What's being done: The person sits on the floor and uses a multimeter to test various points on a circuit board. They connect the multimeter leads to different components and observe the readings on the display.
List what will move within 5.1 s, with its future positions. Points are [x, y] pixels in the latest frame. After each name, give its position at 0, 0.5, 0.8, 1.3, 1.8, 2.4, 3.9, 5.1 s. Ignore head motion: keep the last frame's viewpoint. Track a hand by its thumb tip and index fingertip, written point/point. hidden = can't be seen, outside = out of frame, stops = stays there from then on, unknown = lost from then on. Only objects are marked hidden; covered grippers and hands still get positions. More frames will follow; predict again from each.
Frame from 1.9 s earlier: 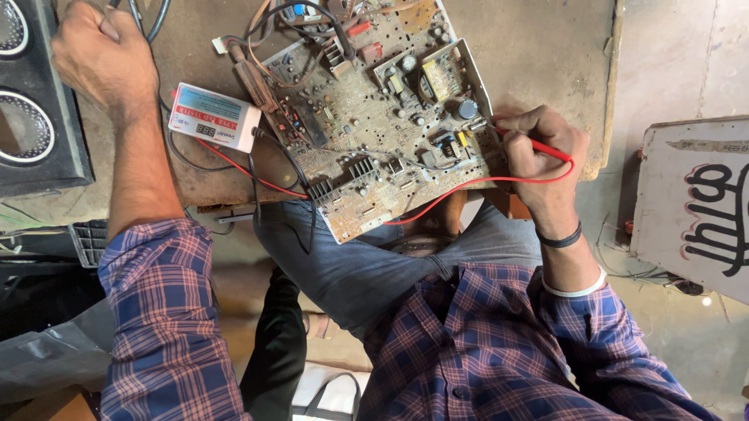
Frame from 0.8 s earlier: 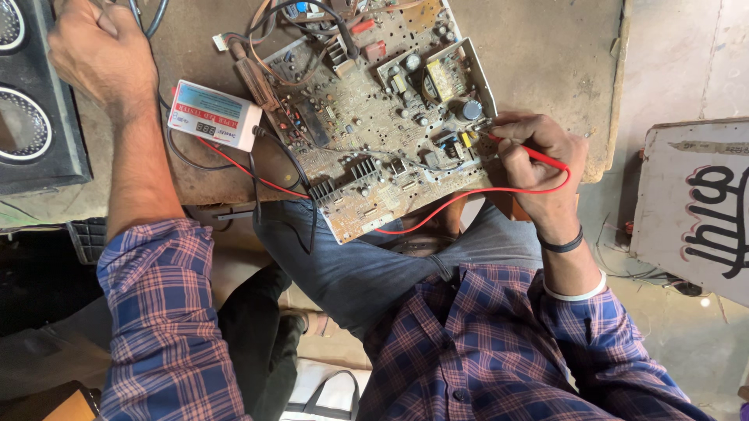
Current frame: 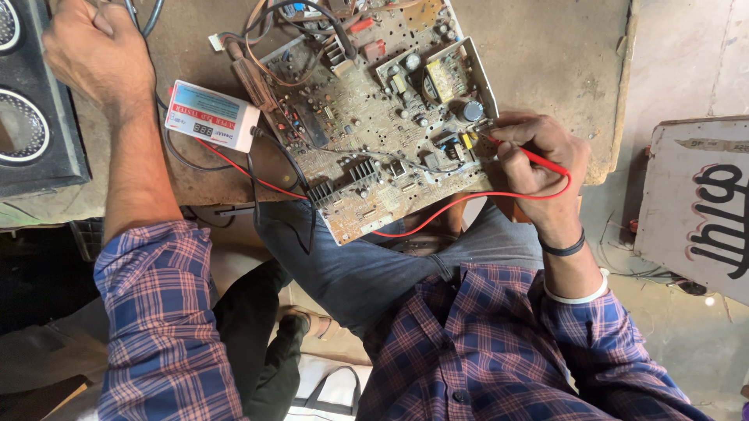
red test probe: [534, 158] [531, 158] [531, 158] [532, 163] [535, 161] [531, 160] [532, 125] [538, 126]
right hand: [510, 147]/[501, 138] [509, 148]/[496, 139] [510, 149]/[498, 137] [512, 150]/[500, 138] [513, 146]/[505, 136] [509, 149]/[499, 137] [489, 134]/[511, 110] [496, 138]/[517, 112]

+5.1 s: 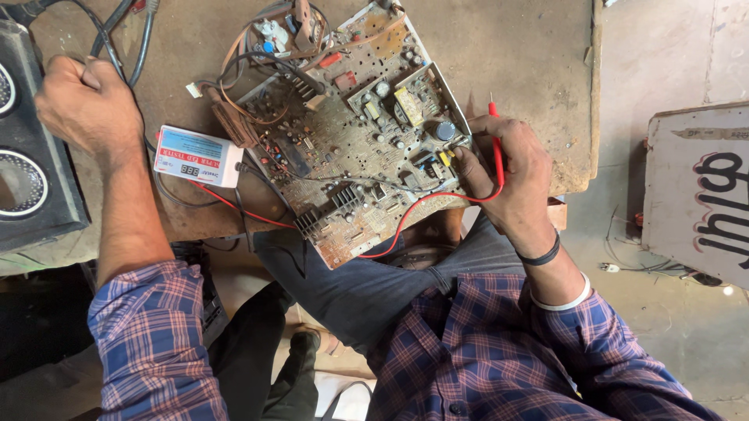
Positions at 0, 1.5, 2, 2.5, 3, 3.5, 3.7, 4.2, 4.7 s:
left hand: [90, 83]/[89, 87] [90, 83]/[90, 87] [89, 83]/[93, 87] [92, 67]/[90, 80] [86, 71]/[88, 86] stops

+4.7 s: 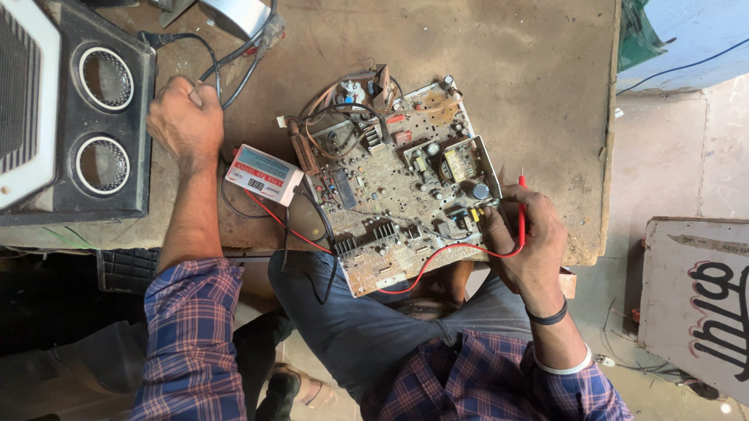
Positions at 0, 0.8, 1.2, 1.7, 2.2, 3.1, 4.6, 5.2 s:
red test probe: [522, 210] [522, 210] [523, 212] [524, 213] [525, 211] [494, 131] [496, 109] [495, 108]
dusty circuit board: [394, 187] [394, 187] [394, 187] [394, 187] [394, 187] [395, 190] [394, 171] [390, 171]
left hand: [199, 90]/[197, 100] [199, 91]/[196, 101] [200, 92]/[199, 102] [202, 92]/[201, 103] [203, 90]/[200, 102] [197, 90]/[191, 102] [198, 76]/[196, 91] [197, 75]/[194, 88]
right hand: [490, 213]/[506, 196] [490, 213]/[507, 196] [491, 214]/[509, 195] [492, 214]/[509, 198] [492, 213]/[510, 195] [468, 138]/[476, 108] [478, 123]/[480, 93] [483, 127]/[480, 92]

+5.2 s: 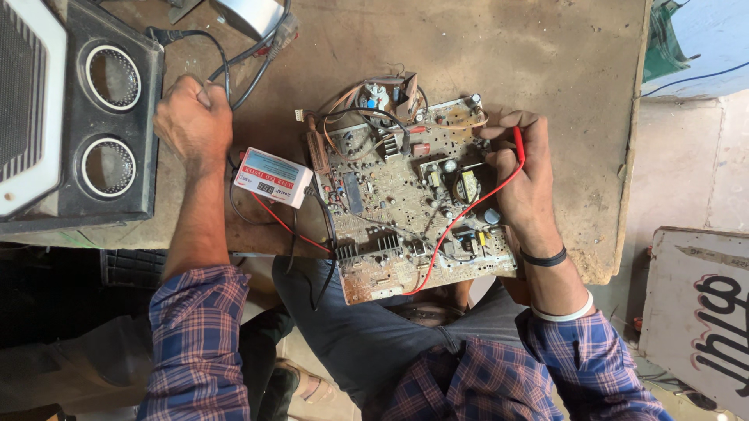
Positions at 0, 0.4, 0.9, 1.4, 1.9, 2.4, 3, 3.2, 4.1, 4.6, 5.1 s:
red test probe: [518, 140] [517, 141] [471, 204] [466, 181] [456, 171] [459, 172] [463, 171] [461, 171] [455, 172] [455, 177] [443, 180]
right hand: [505, 158]/[504, 123] [497, 158]/[503, 125] [479, 191]/[475, 165] [462, 175]/[461, 173] [442, 171]/[448, 164] [444, 176]/[456, 159] [474, 162]/[462, 161] [465, 167]/[460, 165] [456, 168]/[453, 164] [455, 174]/[451, 170] [441, 182]/[440, 175]

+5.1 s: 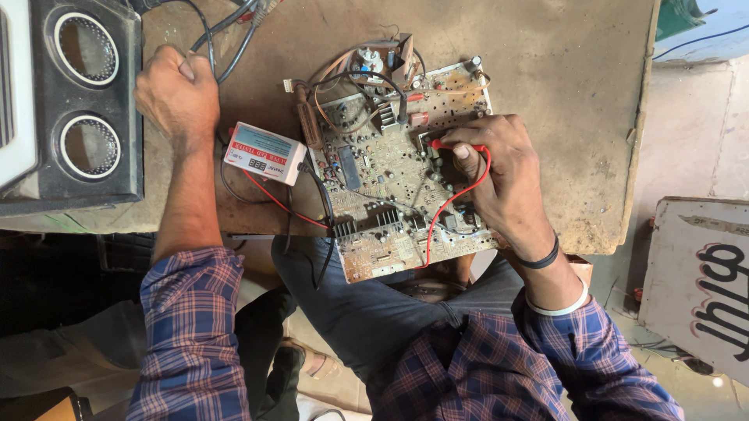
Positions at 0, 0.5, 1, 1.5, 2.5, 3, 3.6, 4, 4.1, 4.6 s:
red test probe: [455, 145] [460, 144] [506, 153] [457, 160] [452, 161] [451, 164] [449, 166] [527, 203] [524, 233] [530, 271]
right hand: [453, 147]/[451, 140] [460, 142]/[458, 136] [533, 139]/[507, 151] [447, 161]/[454, 148] [444, 160]/[450, 152] [442, 165]/[449, 157] [441, 167]/[449, 161] [522, 208]/[532, 202] [515, 226]/[532, 225] [510, 250]/[517, 246]

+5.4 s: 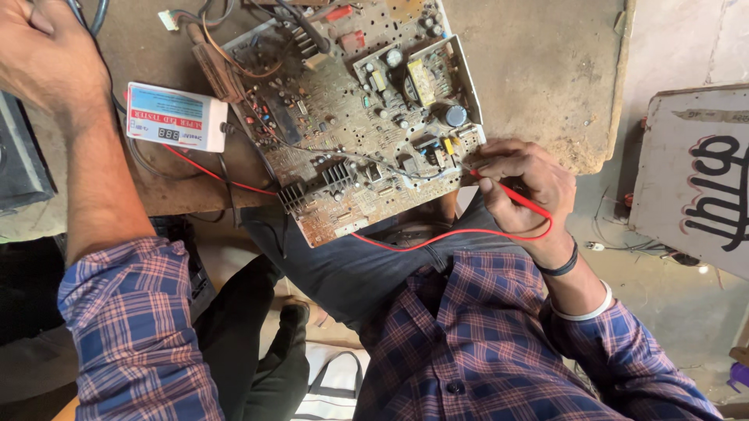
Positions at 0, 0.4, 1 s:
red test probe: [508, 193] [511, 192] [517, 177]

